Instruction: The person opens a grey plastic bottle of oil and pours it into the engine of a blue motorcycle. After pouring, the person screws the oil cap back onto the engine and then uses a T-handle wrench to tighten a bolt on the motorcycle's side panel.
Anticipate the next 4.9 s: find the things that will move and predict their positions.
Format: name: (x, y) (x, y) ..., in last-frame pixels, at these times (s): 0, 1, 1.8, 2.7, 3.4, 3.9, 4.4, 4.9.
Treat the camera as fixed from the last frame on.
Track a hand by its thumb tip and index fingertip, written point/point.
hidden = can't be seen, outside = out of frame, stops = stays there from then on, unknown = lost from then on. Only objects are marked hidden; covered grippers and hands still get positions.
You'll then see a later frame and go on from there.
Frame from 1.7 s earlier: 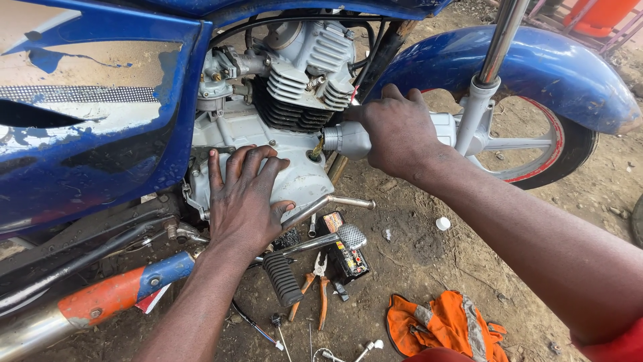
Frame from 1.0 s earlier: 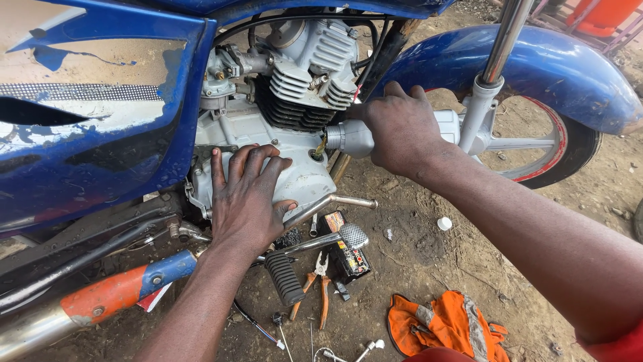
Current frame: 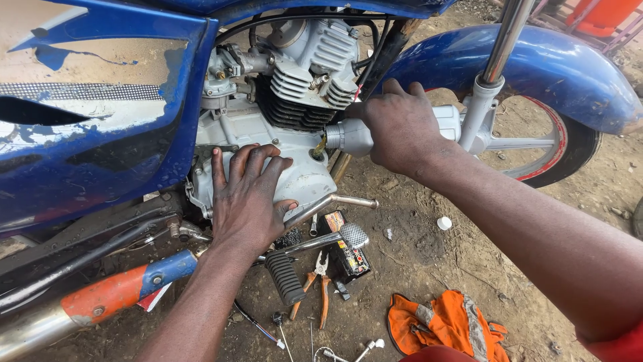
grey plastic oil bottle: (397, 131) (397, 129) (399, 126) (400, 124) (399, 123) (399, 121) stops
right hand: (381, 147)/(350, 119) (382, 144)/(350, 120) (381, 143)/(351, 118) (381, 141)/(352, 116) (380, 140)/(351, 117) (377, 139)/(349, 118) (376, 136)/(349, 118) (386, 133)/(351, 118)

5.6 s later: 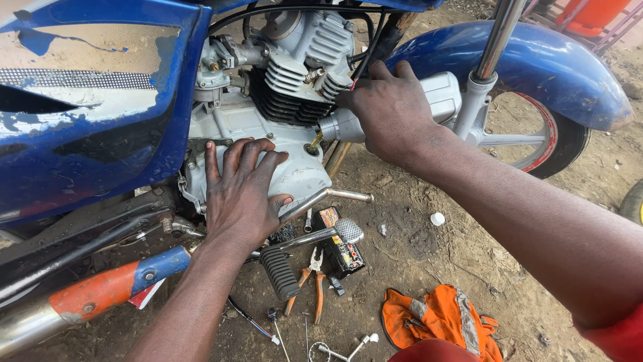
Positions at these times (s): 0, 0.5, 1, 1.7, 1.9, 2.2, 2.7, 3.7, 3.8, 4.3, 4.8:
grey plastic oil bottle: (394, 110) (392, 109) (390, 108) (389, 104) (389, 103) (386, 103) (379, 107) (382, 98) (382, 96) (380, 93) (378, 93)
right hand: (376, 123)/(347, 111) (376, 121)/(346, 114) (373, 116)/(344, 111) (370, 113)/(340, 112) (367, 114)/(338, 111) (368, 117)/(340, 113) (353, 123)/(325, 117) (353, 120)/(324, 112) (353, 120)/(325, 112) (351, 117)/(328, 113) (349, 119)/(329, 116)

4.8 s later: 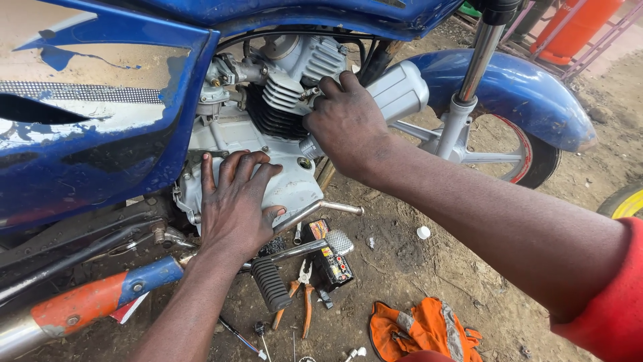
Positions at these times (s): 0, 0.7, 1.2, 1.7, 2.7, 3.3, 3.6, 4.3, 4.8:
grey plastic oil bottle: (367, 110) (359, 115) (357, 118) (353, 113) (342, 114) (353, 116) (355, 116) (351, 105) (354, 110)
left hand: (283, 212)/(278, 172) (283, 212)/(277, 173) (284, 209)/(278, 171) (284, 207)/(276, 167) (301, 166)/(294, 150) (306, 176)/(295, 148) (300, 196)/(289, 154) (289, 208)/(293, 160) (287, 209)/(290, 160)
right hand: (340, 133)/(320, 130) (330, 138)/(317, 134) (328, 137)/(315, 133) (329, 136)/(315, 132) (364, 135)/(335, 72) (374, 124)/(357, 72) (381, 127)/(348, 81) (380, 117)/(348, 61) (384, 114)/(347, 66)

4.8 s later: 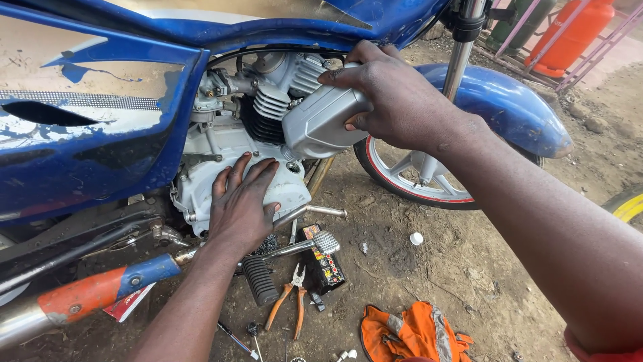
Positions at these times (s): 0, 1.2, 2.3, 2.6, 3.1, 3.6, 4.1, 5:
grey plastic oil bottle: (329, 121) (330, 123) (329, 130) (327, 131) (325, 129) (327, 134) (328, 127) (330, 134)
left hand: (274, 212)/(276, 166) (274, 211)/(278, 168) (265, 205)/(277, 177) (286, 253)/(284, 221) (274, 324)/(283, 290) (272, 316)/(284, 294) (274, 247)/(254, 182) (247, 239)/(255, 183)
right hand: (356, 124)/(321, 82) (339, 127)/(319, 93) (334, 138)/(314, 102) (334, 136)/(315, 99) (333, 138)/(312, 100) (332, 138)/(314, 101) (337, 135)/(317, 98) (334, 141)/(317, 104)

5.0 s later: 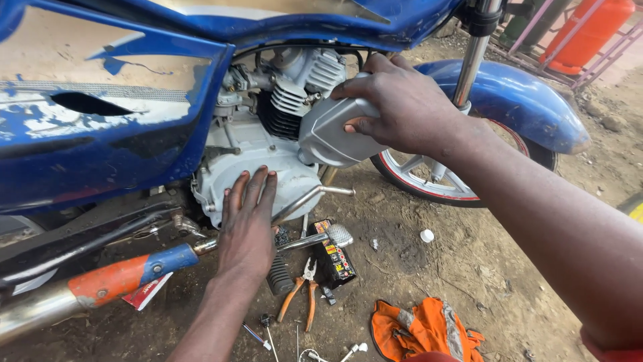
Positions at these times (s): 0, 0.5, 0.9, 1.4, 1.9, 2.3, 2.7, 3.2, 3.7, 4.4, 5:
grey plastic oil bottle: (346, 127) (346, 127) (345, 126) (351, 135) (345, 129) (349, 129) (350, 130) (350, 135) (349, 133) (372, 166) (386, 316)
left hand: (262, 231)/(271, 175) (256, 237)/(274, 178) (255, 238)/(274, 177) (252, 239)/(274, 178) (251, 238)/(274, 177) (251, 236)/(274, 177) (251, 239)/(274, 178) (251, 235)/(274, 179) (250, 239)/(274, 179) (252, 236)/(272, 177) (247, 240)/(275, 177)
right hand: (350, 134)/(333, 98) (352, 133)/(336, 96) (352, 131)/(336, 95) (353, 135)/(337, 98) (350, 133)/(335, 97) (355, 130)/(340, 94) (357, 134)/(342, 98) (355, 135)/(341, 100) (357, 132)/(342, 97) (390, 173)/(384, 141) (410, 330)/(401, 336)

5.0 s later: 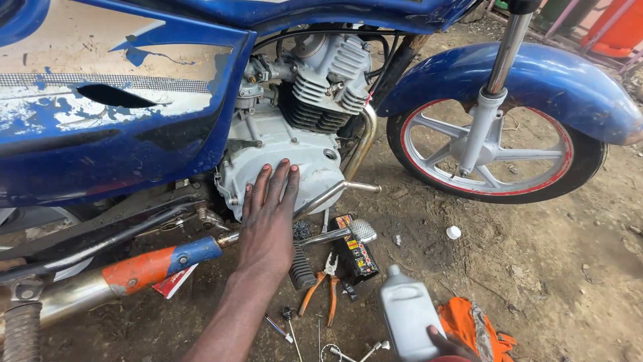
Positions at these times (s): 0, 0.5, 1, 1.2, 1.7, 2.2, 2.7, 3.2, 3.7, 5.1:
grey plastic oil bottle: (410, 316) (381, 231) stops
black oil cap with dipstick: (287, 315) (287, 315) (335, 265) (359, 239) (440, 155) (363, 119) (359, 104) (351, 102) (332, 146) (330, 149)
left hand: (267, 234)/(295, 169) (266, 235)/(293, 169) (265, 242)/(290, 169) (272, 242)/(290, 167) (297, 234)/(291, 167) (293, 237)/(292, 170) (293, 240)/(292, 172) (294, 240)/(293, 171) (294, 240)/(294, 170) (287, 240)/(295, 171)
right hand: (433, 329)/(423, 336) (365, 301)/(367, 300) (285, 318)/(286, 308) (283, 321)/(295, 315) (432, 176)/(437, 173) (358, 130)/(361, 111) (355, 116)/(354, 96) (351, 114)/(347, 96) (333, 154)/(326, 141) (335, 146)/(335, 150)

